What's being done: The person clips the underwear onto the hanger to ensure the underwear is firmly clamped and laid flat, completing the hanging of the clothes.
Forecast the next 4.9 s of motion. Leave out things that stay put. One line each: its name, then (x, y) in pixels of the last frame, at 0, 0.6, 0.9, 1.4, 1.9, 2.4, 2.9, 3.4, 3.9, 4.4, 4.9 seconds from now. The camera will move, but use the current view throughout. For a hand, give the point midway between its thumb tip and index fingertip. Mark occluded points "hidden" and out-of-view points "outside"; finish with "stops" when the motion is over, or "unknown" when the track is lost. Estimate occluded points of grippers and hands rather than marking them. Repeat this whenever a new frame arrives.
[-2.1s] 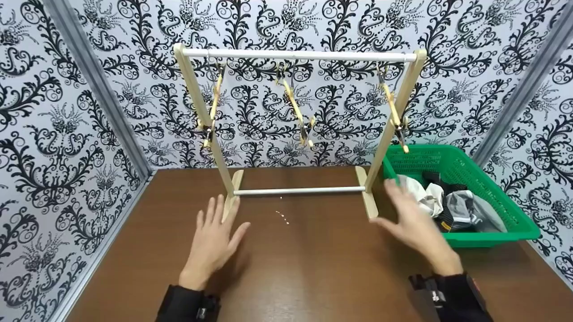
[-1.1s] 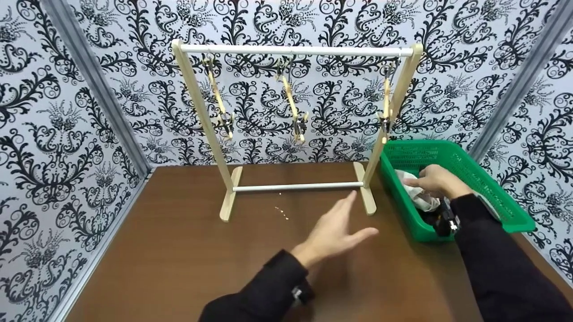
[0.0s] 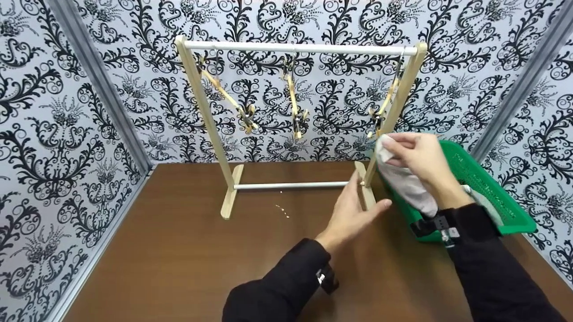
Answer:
pink underwear with white waistband: (405, 181) (320, 202) (313, 208) (312, 215) (317, 219) (316, 221) (306, 216) (303, 226) (299, 237) (293, 239) (291, 243)
left hand: (376, 186) (320, 200) (296, 218) (274, 218) (281, 236) (279, 222) (252, 199) (251, 201) (264, 224) (251, 248) (257, 239)
right hand: (387, 142) (340, 160) (348, 177) (352, 181) (354, 182) (349, 195) (357, 188) (346, 193) (329, 212) (322, 238) (317, 230)

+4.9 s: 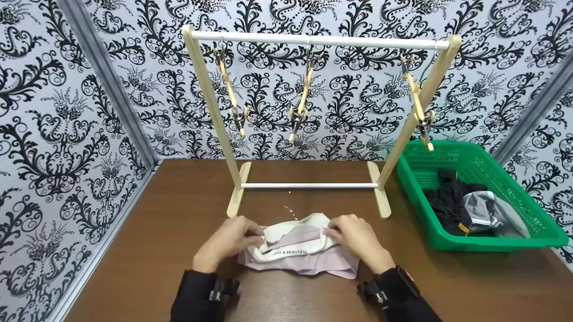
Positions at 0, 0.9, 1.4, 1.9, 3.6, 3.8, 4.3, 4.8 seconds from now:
pink underwear with white waistband: (300, 249) (308, 230) (308, 254) (308, 254) (339, 262) stops
left hand: (264, 243) (231, 189) (255, 207) (286, 248) (337, 191) (358, 172) (419, 118) (437, 106)
right hand: (328, 235) (382, 186) (357, 205) unknown

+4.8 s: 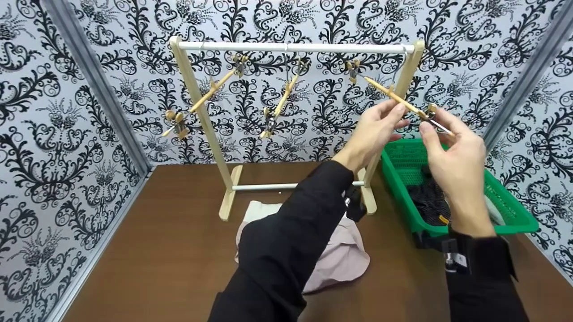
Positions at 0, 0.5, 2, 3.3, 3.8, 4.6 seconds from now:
wooden clip hanger: (396, 98) (394, 84) (328, 172) (300, 185) (298, 192) (301, 204)
left hand: (408, 105) (408, 95) (276, 176) (249, 185) (250, 195) (259, 209)
right hand: (430, 117) (428, 118) (381, 183) (347, 180) (341, 189) (339, 203)

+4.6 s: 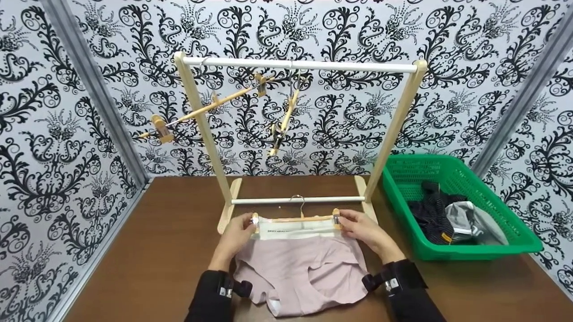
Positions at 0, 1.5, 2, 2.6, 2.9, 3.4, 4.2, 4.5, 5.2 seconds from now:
pink underwear with white waistband: (302, 263) (302, 263) (302, 263) (302, 263) (302, 263) (302, 263) (302, 263) (302, 263) (282, 265)
right hand: (340, 219) (349, 220) (355, 217) (353, 223) (350, 218) (349, 217) (315, 212) (280, 213) (262, 218)

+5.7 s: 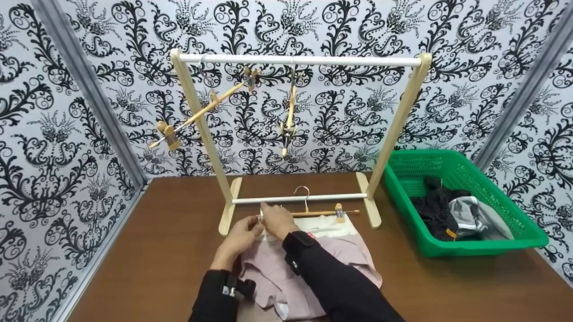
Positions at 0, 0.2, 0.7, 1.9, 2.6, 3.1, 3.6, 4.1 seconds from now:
pink underwear with white waistband: (285, 267) (284, 266) (284, 268) (292, 269) (297, 266) stops
left hand: (264, 226) (263, 225) (267, 229) (264, 228) (260, 221) (262, 220) (259, 217) (259, 212)
right hand: (266, 218) (267, 219) (267, 218) (260, 212) (264, 206) stops

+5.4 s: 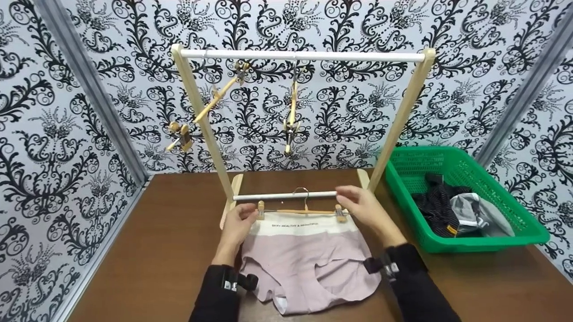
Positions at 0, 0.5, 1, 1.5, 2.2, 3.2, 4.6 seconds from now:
pink underwear with white waistband: (308, 260) (308, 260) (308, 260) (308, 260) (330, 261) stops
left hand: (258, 213) (265, 209) (318, 225) (334, 213) (339, 217) (336, 219) (334, 214)
right hand: (338, 197) (354, 220) (353, 222) (351, 228) (352, 228) (347, 220) (345, 222)

